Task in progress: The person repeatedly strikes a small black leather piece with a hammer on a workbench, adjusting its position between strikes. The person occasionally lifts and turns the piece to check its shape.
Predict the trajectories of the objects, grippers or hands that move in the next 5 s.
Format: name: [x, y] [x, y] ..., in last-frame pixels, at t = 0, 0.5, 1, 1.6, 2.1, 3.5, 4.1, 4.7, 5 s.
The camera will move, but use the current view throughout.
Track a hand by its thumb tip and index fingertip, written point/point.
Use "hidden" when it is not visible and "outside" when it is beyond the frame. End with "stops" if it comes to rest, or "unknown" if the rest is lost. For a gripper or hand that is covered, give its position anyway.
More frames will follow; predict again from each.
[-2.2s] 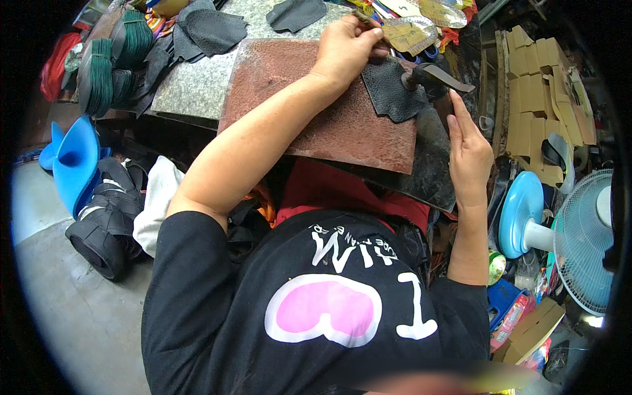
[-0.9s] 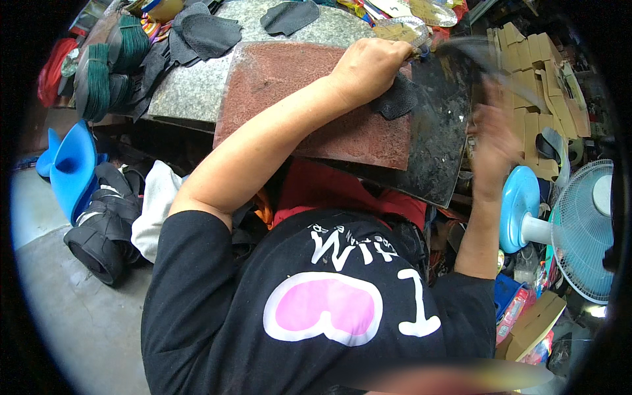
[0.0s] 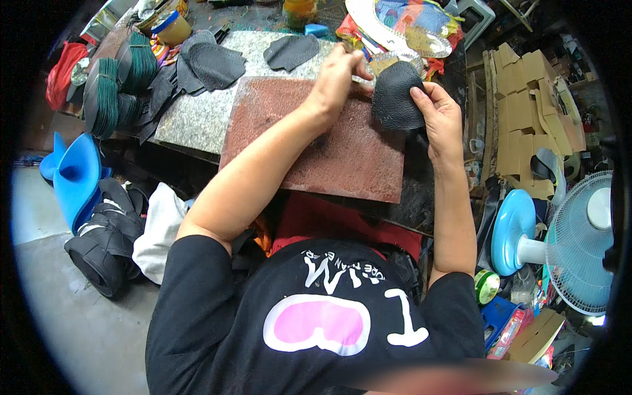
small black leather piece: [398, 97] [390, 103] [395, 113] [397, 119] [390, 125] stops
thin metal punch tool: [350, 49] [358, 59] [363, 71] [363, 72] [364, 72] [361, 70] [366, 72] stops
left hand: [356, 50]/[359, 57] [386, 87]/[369, 70] [388, 94]/[372, 77] [388, 90]/[374, 78] [390, 94]/[375, 80] [390, 88]/[374, 76] [390, 98]/[377, 81] stops
right hand: [412, 91]/[408, 85] [410, 89]/[406, 80] [419, 86]/[410, 87] [415, 89]/[406, 89] [407, 94]/[399, 97] [411, 94]/[403, 96] [411, 92]/[404, 98] [404, 95]/[399, 98] [405, 96]/[398, 97]

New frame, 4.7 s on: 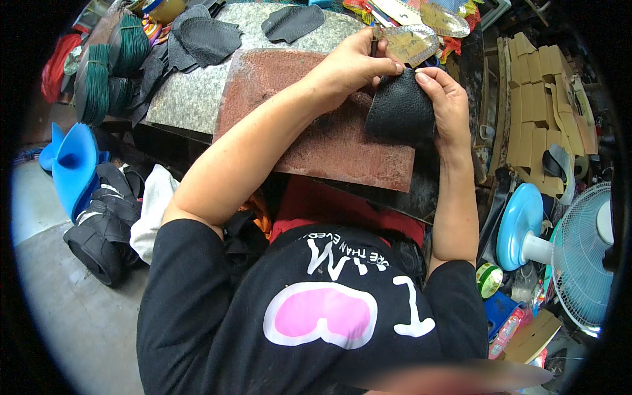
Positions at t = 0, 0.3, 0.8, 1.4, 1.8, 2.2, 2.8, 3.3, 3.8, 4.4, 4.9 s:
small black leather piece: [401, 107] [402, 107] [402, 106] [404, 108] [402, 107] [401, 106] [422, 85] [422, 86] [420, 87] [415, 89] [410, 91]
right hand: [419, 74]/[413, 76] [420, 75]/[412, 75] [423, 76]/[416, 76] [425, 74]/[419, 75] [426, 73]/[420, 77] [425, 72]/[419, 78] [434, 71]/[432, 63] [444, 66]/[435, 61] [441, 67]/[433, 62] [434, 68]/[426, 63] [431, 69]/[425, 64]

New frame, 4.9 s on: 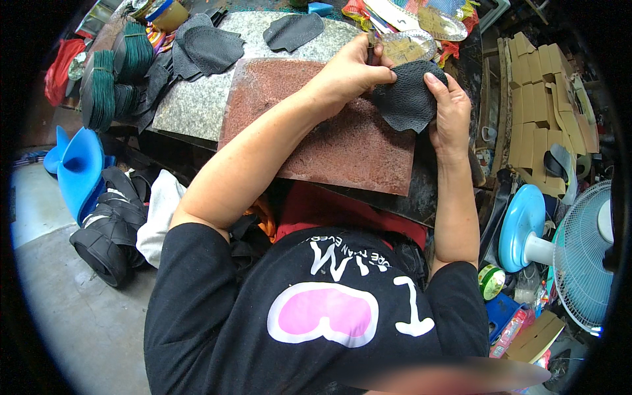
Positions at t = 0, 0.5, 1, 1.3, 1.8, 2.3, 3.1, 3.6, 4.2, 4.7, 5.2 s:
small black leather piece: [408, 97] [403, 98] [402, 101] [400, 102] [399, 103] [399, 104] [397, 105] stops
right hand: [428, 74]/[422, 69] [425, 75]/[419, 68] [425, 75]/[418, 71] [423, 76]/[416, 71] [420, 76]/[413, 74] [422, 76]/[414, 73] [421, 75]/[416, 79] [419, 76]/[415, 81] [416, 79]/[411, 84] [416, 83]/[409, 86] [416, 87]/[409, 88]

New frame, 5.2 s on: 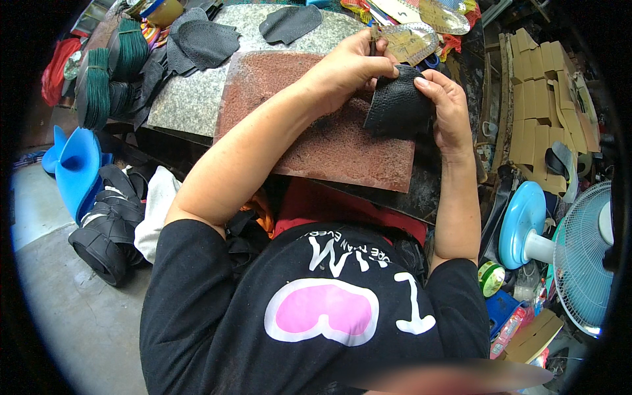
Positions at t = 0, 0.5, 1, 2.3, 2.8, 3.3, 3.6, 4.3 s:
small black leather piece: [399, 103] [404, 104] [404, 104] [405, 106] [403, 108] [403, 107] [401, 113] [388, 115]
thin metal punch tool: [373, 44] [372, 43] [374, 44] [371, 44] [373, 44] [373, 44] [375, 36] [369, 25]
left hand: [396, 73]/[385, 53] [400, 73]/[385, 50] [402, 72]/[388, 52] [399, 69]/[385, 51] [399, 71]/[386, 52] [397, 69]/[383, 51] [392, 73]/[382, 52] [375, 48]/[360, 30]
right hand: [417, 80]/[410, 82] [420, 77]/[414, 81] [419, 77]/[414, 80] [425, 75]/[415, 79] [422, 75]/[414, 74] [425, 77]/[419, 77] [416, 79]/[416, 81] [397, 86]/[411, 87]

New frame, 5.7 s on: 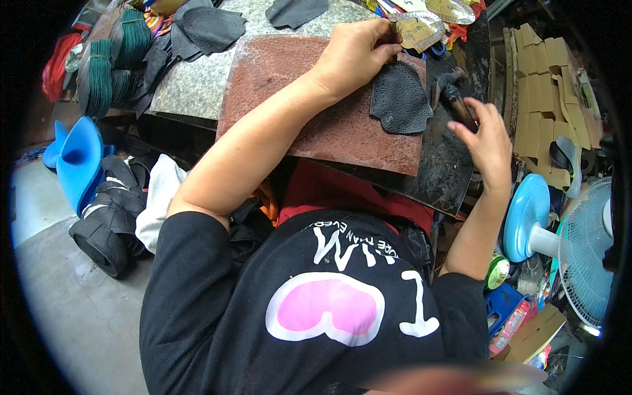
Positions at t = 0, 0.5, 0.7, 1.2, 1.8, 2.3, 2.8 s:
small black leather piece: [400, 99] [400, 99] [400, 99] [400, 99] [391, 86] [394, 87] [400, 87]
hammer: [456, 101] [493, 65] [508, 63] [467, 101] [481, 155] stops
thin metal punch tool: [394, 34] [417, 48] [415, 48] [390, 29] [350, 1] [380, 24] [373, 27]
left hand: [398, 49]/[392, 36] [411, 58]/[408, 48] [411, 56]/[409, 48] [395, 41]/[391, 35] [364, 9]/[368, 10] [395, 59]/[390, 35] [397, 52]/[386, 37]
right hand: [458, 113]/[470, 96] [514, 107]/[515, 73] [520, 110]/[525, 79] [474, 118]/[480, 101] [416, 74]/[422, 72] [420, 71]/[423, 73] [425, 66]/[427, 76]

